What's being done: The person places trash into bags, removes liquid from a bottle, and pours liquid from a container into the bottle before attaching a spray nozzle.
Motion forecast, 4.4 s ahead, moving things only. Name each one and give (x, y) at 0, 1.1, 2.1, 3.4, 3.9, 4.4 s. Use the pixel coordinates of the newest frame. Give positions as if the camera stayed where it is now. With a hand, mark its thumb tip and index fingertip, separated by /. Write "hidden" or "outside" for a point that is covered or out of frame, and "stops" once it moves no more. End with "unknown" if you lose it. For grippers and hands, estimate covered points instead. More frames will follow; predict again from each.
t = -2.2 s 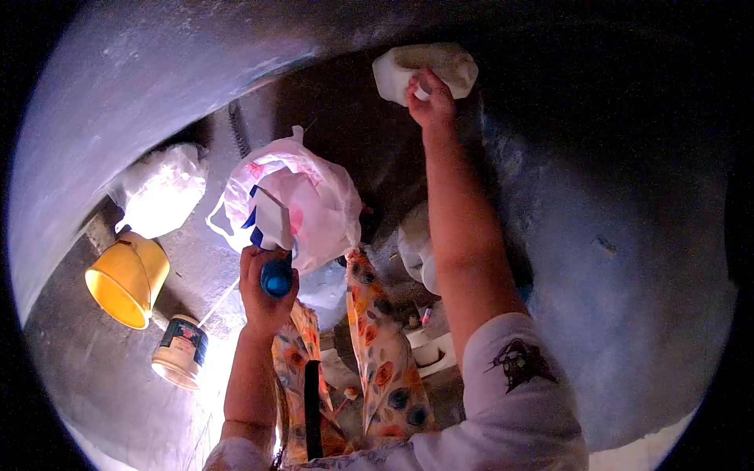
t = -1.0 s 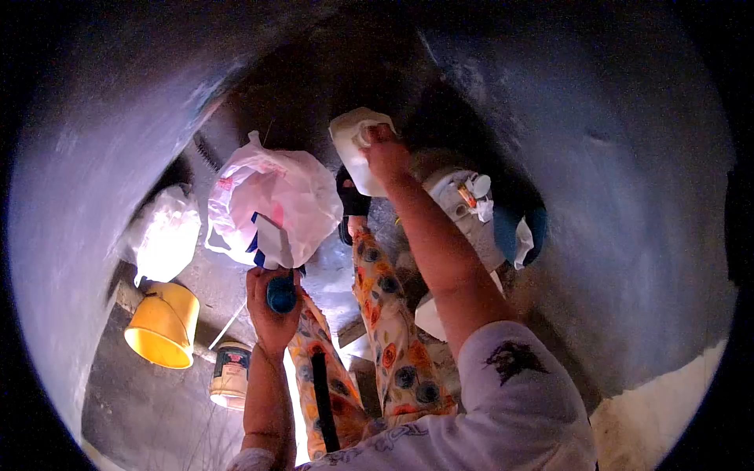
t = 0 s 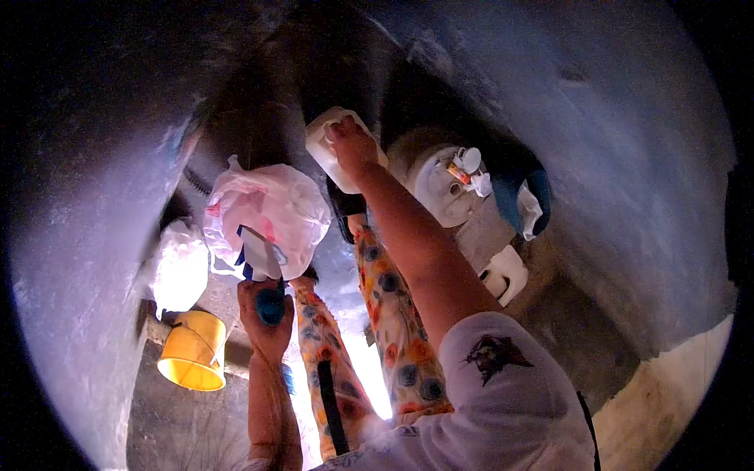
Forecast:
blue plastic bottle: (270, 305) (251, 307) (254, 307) (225, 348) (230, 347) (245, 340)
white and blue spray nozzle with tube: (258, 254) (232, 263) (239, 272) (212, 330) (210, 329) (219, 309)
white jug cap: hidden (329, 132) hidden (220, 335) (224, 333) (245, 322)
black coil spring: (197, 183) (197, 183) (197, 183) (218, 188) (161, 276) (305, 105)
left hand: (287, 298)/(273, 283) (262, 309)/(242, 290) (264, 312)/(248, 295) (224, 335)/(216, 336) (232, 332)/(220, 335) (256, 326)/(235, 321)
right hand: (331, 144)/(335, 130) (322, 142)/(330, 129) (324, 113)/(330, 102) (209, 193)/(212, 181) (157, 283)/(151, 277) (260, 92)/(279, 117)

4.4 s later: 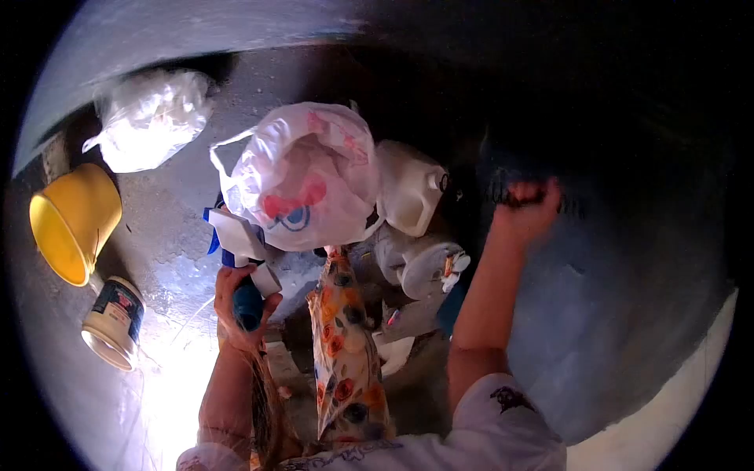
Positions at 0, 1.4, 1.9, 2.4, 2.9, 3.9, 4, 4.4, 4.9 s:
blue plastic bottle: (247, 301) (299, 289) (298, 293) (300, 293) (293, 298) (344, 280) (347, 280) (362, 295) (294, 283)
white and blue spray nozzle with tube: (234, 237) (298, 220) (297, 222) (301, 224) (294, 226) (345, 228) (349, 228) (371, 249) (298, 247)
white jug cap: (265, 280) (321, 271) (319, 274) (323, 275) (316, 278) (352, 282) (354, 282) (365, 300) (294, 293)
black coil spring: (536, 198) (536, 157) hidden hidden hidden hidden hidden hidden hidden
left hand: (281, 295)/(250, 269) (331, 288)/(310, 258) (331, 291)/(308, 261) (331, 292)/(312, 261) (327, 296)/(306, 263) (361, 297)/(343, 265) (363, 297)/(344, 265) (376, 321)/(353, 278) (297, 310)/(294, 279)
right hand: (553, 179)/(541, 197) (550, 150)/(541, 151) (437, 182)/(441, 171) (434, 179)/(438, 177) (433, 179)/(440, 176) (434, 186)/(446, 179) (433, 186)/(445, 178) (406, 230)/(412, 229) (333, 283)/(332, 286)

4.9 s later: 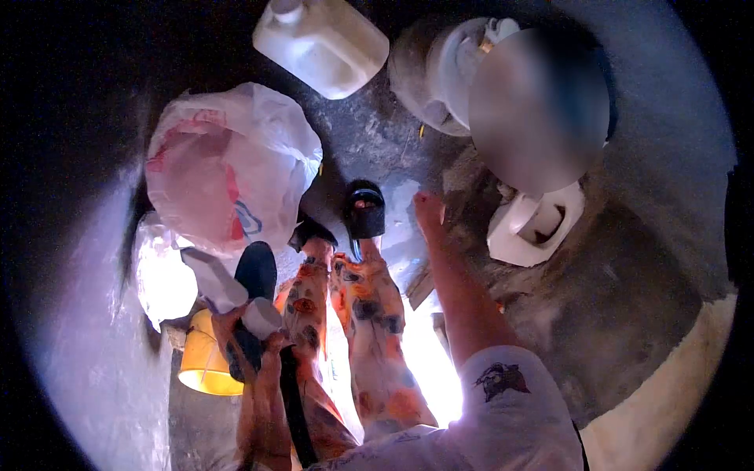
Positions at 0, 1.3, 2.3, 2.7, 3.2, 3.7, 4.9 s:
blue plastic bottle: (251, 309) (213, 384) (236, 311) (251, 312) (230, 317) (235, 320) (239, 324)
white and blue spray nozzle with tube: (213, 279) (174, 352) (205, 287) (218, 286) (200, 288) (203, 285) (207, 283)
white jug cap: (262, 318) (230, 393) (255, 316) (270, 315) (247, 321) (250, 320) (253, 316)
thin small stick: hidden (189, 210) outside outside outside outside outside
left hand: (288, 326)/(246, 306) (261, 408)/(210, 368) (271, 329)/(238, 307) (277, 323)/(253, 300) (277, 336)/(224, 313) (271, 339)/(234, 315) (274, 339)/(234, 314)
right hand: (413, 195)/(417, 197) (213, 292)/(217, 229) outside outside outside outside outside

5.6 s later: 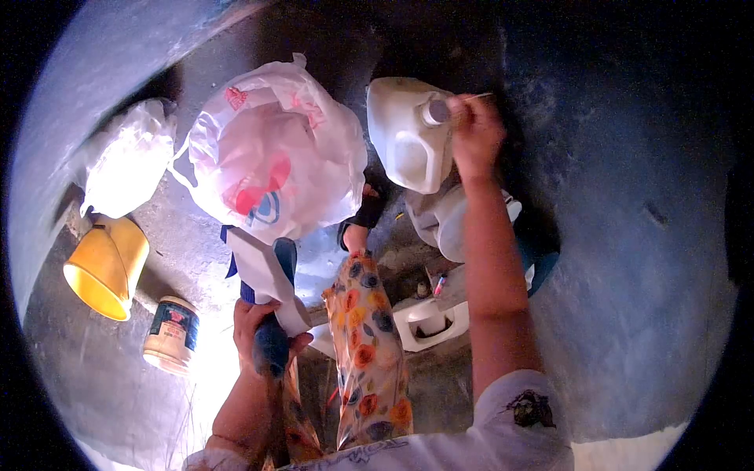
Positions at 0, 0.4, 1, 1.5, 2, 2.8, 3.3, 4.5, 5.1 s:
blue plastic bottle: (276, 318) (276, 323) (287, 326) (294, 328) (297, 331) (303, 332) (285, 371) (221, 377) (199, 379)
white and blue spray nozzle with tube: (257, 266) (261, 268) (266, 273) (268, 283) (269, 286) (279, 283) (273, 293) (199, 307) (175, 312)
white jug cap: (293, 317) (295, 319) (303, 326) (307, 337) (307, 341) (312, 341) (310, 354) (238, 360) (212, 363)
plastic bag with red and blue print: (275, 151) (275, 151) (275, 151) (275, 151) (275, 151) (275, 151) (275, 151) (184, 177) (199, 117)
thin small stick: (471, 98) (456, 104) hidden hidden hidden hidden hidden hidden hidden
left hand: (312, 337)/(273, 307) (316, 340)/(274, 306) (326, 348)/(284, 311) (335, 352)/(289, 320) (331, 356)/(291, 323) (328, 354)/(294, 324) (329, 368)/(290, 342) (257, 377)/(216, 350) (232, 381)/(192, 354)
right hand: (455, 102)/(459, 100) (436, 117)/(446, 113) (426, 117)/(441, 108) (430, 116)/(439, 109) (427, 109)/(443, 105) (423, 107)/(428, 104) (437, 103)/(450, 88) (237, 154)/(246, 138) (361, 129)/(406, 114)

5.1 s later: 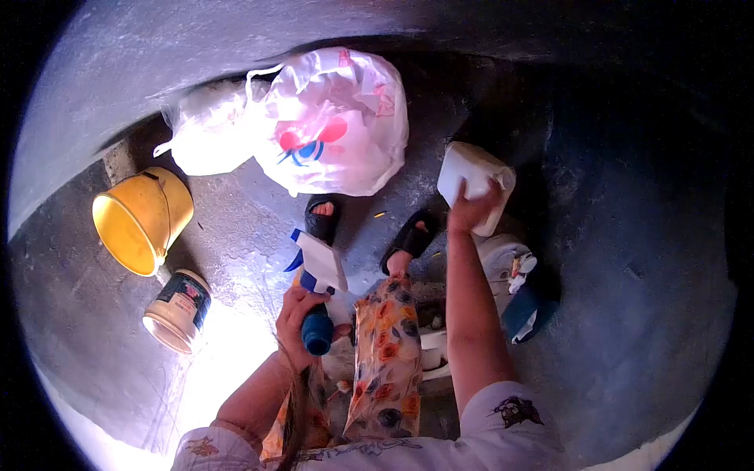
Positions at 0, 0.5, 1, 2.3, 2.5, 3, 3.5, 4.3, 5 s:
white plastic jug: (475, 186) (478, 181) (389, 230) (208, 251) stops
blue plastic bottle: (316, 325) (302, 356) (282, 404) (189, 360) (183, 361) (193, 382) (226, 344) (201, 308) (207, 300)
white and blue spray nozzle with tube: (317, 261) (273, 309) (244, 383) (165, 347) (156, 349) (175, 356) (138, 320) (163, 317) (172, 302)
white jug cap: (339, 310) (304, 345) (270, 405) hidden hidden hidden (215, 342) (209, 320) (205, 301)
round white jug seal: (508, 179) (504, 177) (353, 257) (199, 278) (186, 279) stops
left hand: (348, 329)/(325, 299) (318, 356)/(287, 340) (285, 412)/(257, 404) (187, 366)/(171, 357) (180, 371)/(165, 360) (193, 393)/(176, 384) (221, 347)/(215, 341) (204, 313)/(194, 308) (209, 306)/(202, 298)
right hand: (459, 178)/(489, 176) (487, 196)/(489, 196) (390, 259)/(391, 247) (154, 291)/(150, 285) (141, 356)/(141, 358) (162, 347)/(162, 347) (146, 316)/(152, 316) (162, 306)/(170, 304) (162, 297)/(170, 296)

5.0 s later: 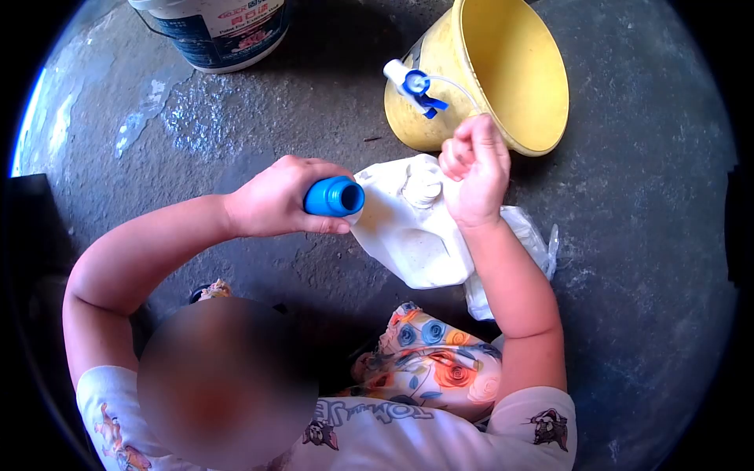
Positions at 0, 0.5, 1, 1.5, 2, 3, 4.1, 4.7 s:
blue plastic bottle: (329, 197) (299, 187) (289, 189) stops
white and blue spray nozzle with tube: (412, 87) (368, 68) (247, 38) (247, 67) (249, 78) (182, 50) (187, 44) (176, 46)
white jug cap: (356, 214) (322, 188) (315, 123) (220, 73) (234, 92) (263, 118) (261, 125) (256, 129)
round white jug seal: (426, 186) (426, 186) (428, 186) (429, 185) (424, 186) (379, 50) (206, 89) (206, 89)
left hand: (347, 237)/(351, 191) (318, 208)/(323, 168) (317, 73)/(368, 74) (204, 30)/(238, 46) (227, 50)/(256, 65) (271, 75)/(283, 100) (268, 82)/(282, 109) (263, 87)/(277, 113)
right hand: (486, 117)/(466, 139) (489, 116)/(466, 140) (345, 139)/(340, 137) (444, 199)/(448, 194) (449, 206)/(448, 202) (478, 109)/(468, 89) (431, 209)/(448, 200) (448, 186)/(426, 171)

